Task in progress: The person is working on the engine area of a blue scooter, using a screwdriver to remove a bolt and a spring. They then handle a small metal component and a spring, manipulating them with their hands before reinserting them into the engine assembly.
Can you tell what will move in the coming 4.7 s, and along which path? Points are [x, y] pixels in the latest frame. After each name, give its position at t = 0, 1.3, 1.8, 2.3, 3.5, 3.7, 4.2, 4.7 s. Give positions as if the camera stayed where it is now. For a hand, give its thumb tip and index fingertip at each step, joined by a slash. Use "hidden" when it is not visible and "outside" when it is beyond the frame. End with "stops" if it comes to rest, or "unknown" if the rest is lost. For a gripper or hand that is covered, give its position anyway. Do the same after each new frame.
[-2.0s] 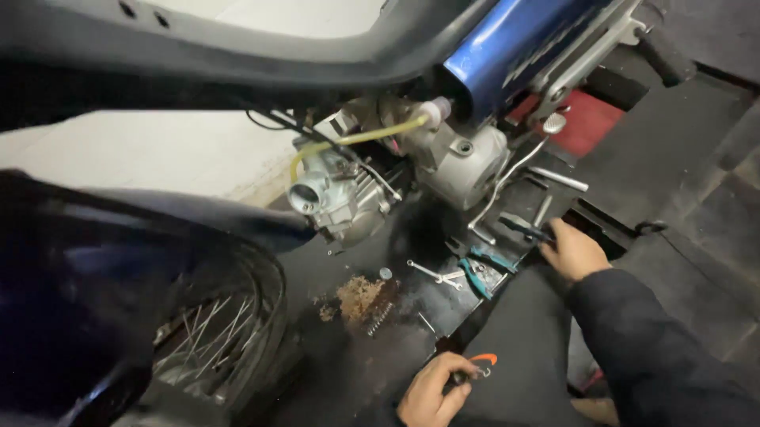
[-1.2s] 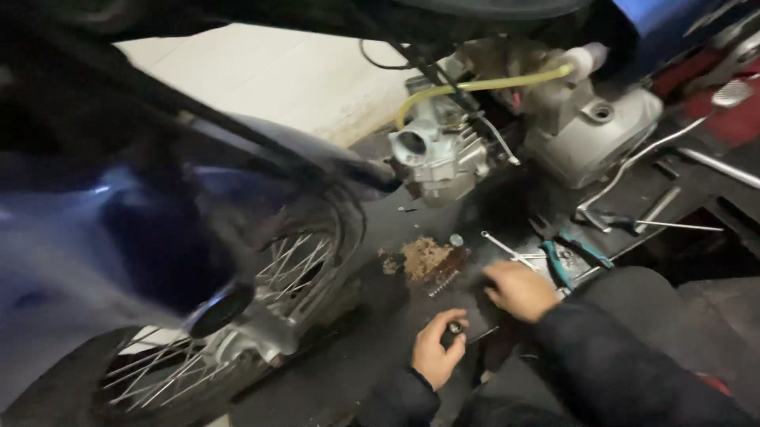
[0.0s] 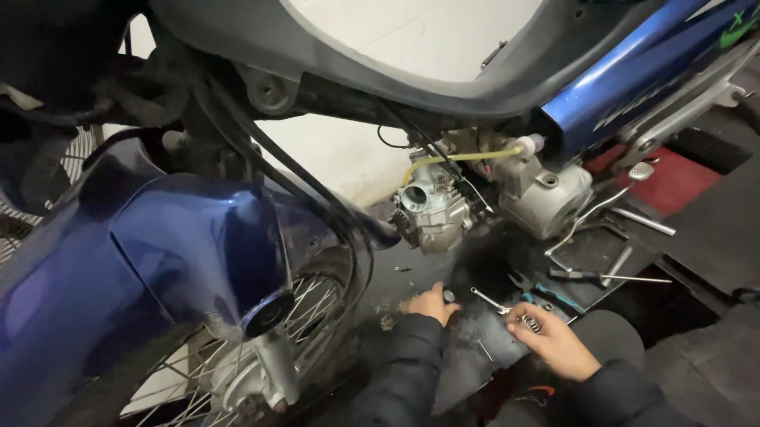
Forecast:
metal coil spring: [530, 323] [591, 341] [577, 261] [572, 250] [621, 336] [621, 336] [630, 333] [639, 330]
round silver carburetor cap: [449, 295] [556, 331] hidden hidden hidden hidden hidden hidden
black throttle cable with bare wire end: [454, 170] [454, 170] [479, 205] [479, 199] [482, 227] [481, 232] [486, 231] [490, 231]
left hand: [456, 305]/[442, 284] [541, 327]/[520, 286] [494, 234]/[505, 232] [504, 233]/[510, 229] [487, 257]/[503, 253] [483, 258]/[497, 256] [474, 243]/[497, 249] [490, 252]/[501, 243]
right hand: [511, 328]/[510, 326] [556, 344]/[544, 326] [532, 248]/[525, 250] [525, 234]/[519, 239] [539, 307]/[535, 312] [542, 306]/[540, 312] [550, 300]/[549, 303] [555, 298]/[555, 300]

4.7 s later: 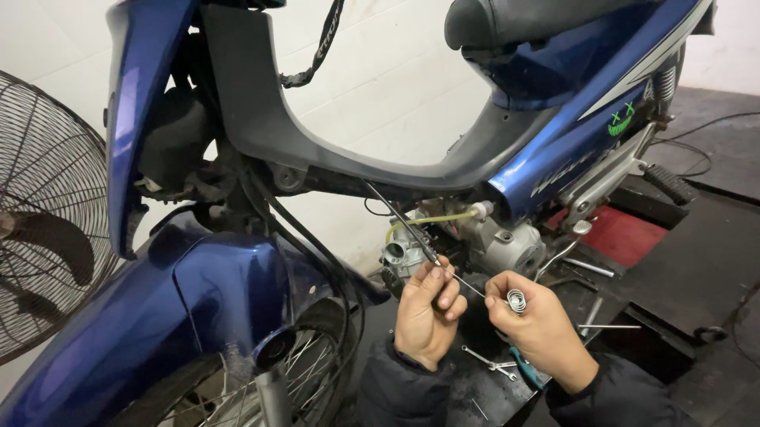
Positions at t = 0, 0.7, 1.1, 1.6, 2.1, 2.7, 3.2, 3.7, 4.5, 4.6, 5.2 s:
metal coil spring: [517, 300] [515, 298] [519, 293] [532, 295] [505, 286] [492, 281] [484, 281] [499, 292] [493, 277] [489, 272] [479, 260]
round silver carburetor cap: hidden hidden hidden [508, 303] [489, 295] [474, 292] [470, 300] [477, 303] [466, 285] [462, 282] [445, 271]
left hand: [436, 270]/[442, 263] [443, 273]/[444, 267] [445, 269]/[446, 265] [449, 263]/[449, 260] [451, 263]/[452, 258] [449, 260]/[454, 258] [445, 264]/[447, 261] [443, 261]/[445, 257] [448, 264]/[450, 258] [447, 266]/[447, 258] [450, 278]/[449, 248]
right hand: [488, 302]/[488, 304] [486, 297]/[486, 304] [489, 296]/[487, 296] [520, 293]/[502, 286] [500, 290]/[490, 284] [481, 289]/[475, 277] [483, 284]/[469, 284] [494, 290]/[481, 287] [482, 272]/[472, 273] [477, 270]/[469, 268] [461, 262]/[465, 262]

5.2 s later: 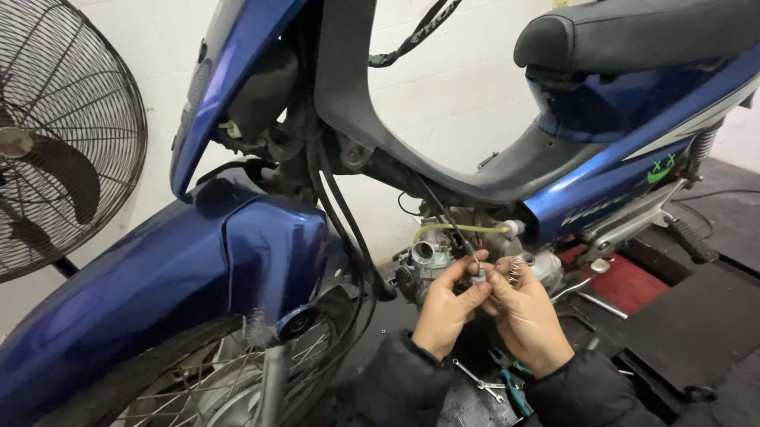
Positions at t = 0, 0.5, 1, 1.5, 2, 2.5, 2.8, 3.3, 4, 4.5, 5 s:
metal coil spring: [514, 272] [523, 272] [525, 287] [515, 300] [519, 298] [516, 318] [501, 314] [490, 292] [500, 281] [505, 280] [597, 372]
round silver carburetor cap: [479, 276] [486, 276] [486, 266] [482, 264] [482, 269] [481, 264] [482, 263] [483, 261] [485, 259] [493, 341] [501, 414]
black throttle cable with bare wire end: [468, 249] [471, 248] [470, 249] [467, 247] [471, 251] [474, 246] [475, 246] [473, 244] [477, 242] [466, 222] [466, 222]
left hand: [488, 283]/[486, 254] [492, 286]/[493, 264] [484, 275]/[487, 254] [473, 266]/[483, 253] [477, 276]/[491, 274] [481, 272]/[489, 271] [482, 272]/[491, 270] [481, 274]/[488, 268] [480, 275]/[490, 273] [450, 250]/[458, 260] [414, 345]/[420, 357]
right hand: [496, 270]/[499, 272] [500, 270]/[509, 271] [504, 287]/[507, 285] [496, 299]/[489, 298] [499, 297]/[494, 298] [507, 326]/[499, 313] [494, 326]/[479, 316] [488, 303]/[477, 285] [492, 283]/[487, 288] [494, 283]/[490, 289] [591, 371]/[582, 369]

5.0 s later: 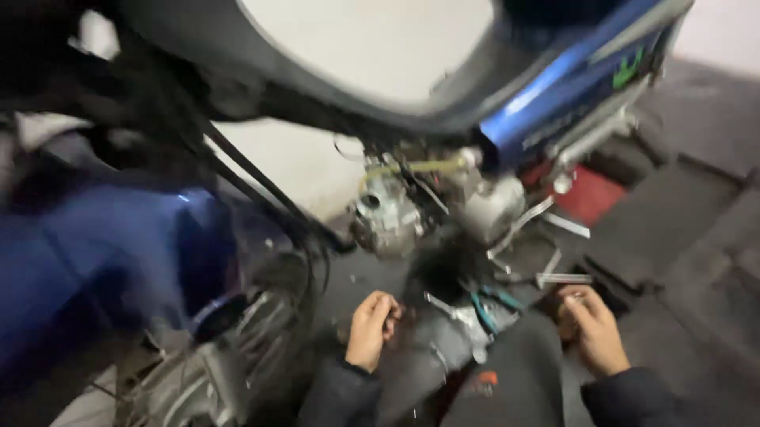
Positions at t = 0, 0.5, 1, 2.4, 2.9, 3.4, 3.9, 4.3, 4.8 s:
metal coil spring: [575, 298] [595, 324] [543, 335] [547, 268] [538, 260] [524, 246] [524, 255] [513, 258] [501, 234]
round silver carburetor cap: [480, 353] [489, 333] [494, 322] [506, 281] [495, 276] [482, 267] [479, 274] [467, 270] [451, 248]
black throttle cable with bare wire end: [419, 185] [419, 185] [419, 185] [428, 198] [427, 199] [426, 198] [428, 197] [427, 201] [422, 200]
left hand: [388, 299]/[395, 309] [483, 348]/[493, 326] [490, 333]/[489, 316] [448, 222]/[458, 221] [447, 222]/[459, 220] [444, 222]/[457, 221] stops
right hand: [568, 298]/[559, 296] [585, 325]/[580, 326] [525, 339]/[523, 311] [519, 272]/[519, 259] [510, 268]/[510, 255] [497, 255]/[494, 242] [496, 265]/[494, 248] [489, 263]/[488, 245] [474, 245]/[474, 226]

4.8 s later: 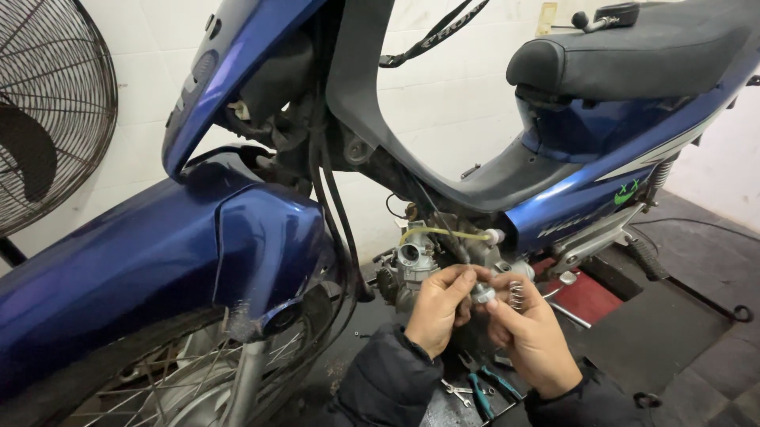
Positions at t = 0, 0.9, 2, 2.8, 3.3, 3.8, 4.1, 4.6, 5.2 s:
metal coil spring: [517, 295] [515, 307] [501, 321] [489, 292] [503, 294] [501, 298] [494, 297] [499, 299] [503, 303]
round silver carburetor cap: [482, 293] [473, 271] [466, 268] [459, 270] stops
left hand: [470, 274]/[487, 277] [465, 276]/[480, 271] [461, 269]/[477, 263] [457, 270]/[469, 262] stops
right hand: [492, 301]/[493, 286] [491, 309]/[501, 301] [501, 336]/[484, 311] [489, 309]/[490, 280] [505, 302]/[510, 293] [496, 310]/[508, 295] [501, 312]/[499, 289] [514, 315]/[513, 299] [526, 316]/[523, 307]

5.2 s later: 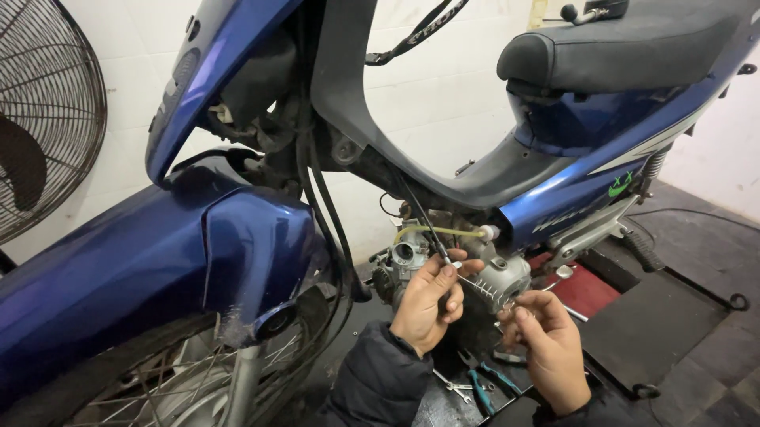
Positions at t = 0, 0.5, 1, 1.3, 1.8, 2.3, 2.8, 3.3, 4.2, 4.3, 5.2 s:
metal coil spring: [499, 299] [510, 306] [510, 301] [490, 289] [486, 290] [483, 295] [480, 296] [477, 289] [457, 285] [456, 286] [478, 308]
dark cylindrical throttle slide: [443, 304] [444, 304] [444, 304] [446, 304] [446, 303] [450, 300] [448, 303] [446, 301] [446, 301] [443, 299] [460, 315]
black throttle cable with bare wire end: [442, 251] [442, 251] [443, 250] [444, 250] [443, 251] [445, 251] [444, 250] [442, 251] [443, 251] [442, 250] [459, 253]
left hand: [449, 266]/[462, 256] [451, 267]/[461, 256] [452, 266]/[462, 254] [452, 266]/[462, 254] [451, 266]/[463, 255] [453, 263]/[460, 252] [455, 266]/[460, 254] [448, 264]/[460, 256] [443, 262]/[460, 264] [441, 262]/[458, 263] [493, 321]/[491, 295]
right hand: [522, 311]/[519, 302] [521, 319]/[525, 307] [523, 311]/[526, 302] [497, 301]/[505, 289] [489, 302]/[497, 290] [488, 319]/[494, 295] [493, 312]/[487, 302] [487, 306]/[485, 296] [471, 306]/[473, 308] [474, 308]/[474, 311] [494, 310]/[485, 306]

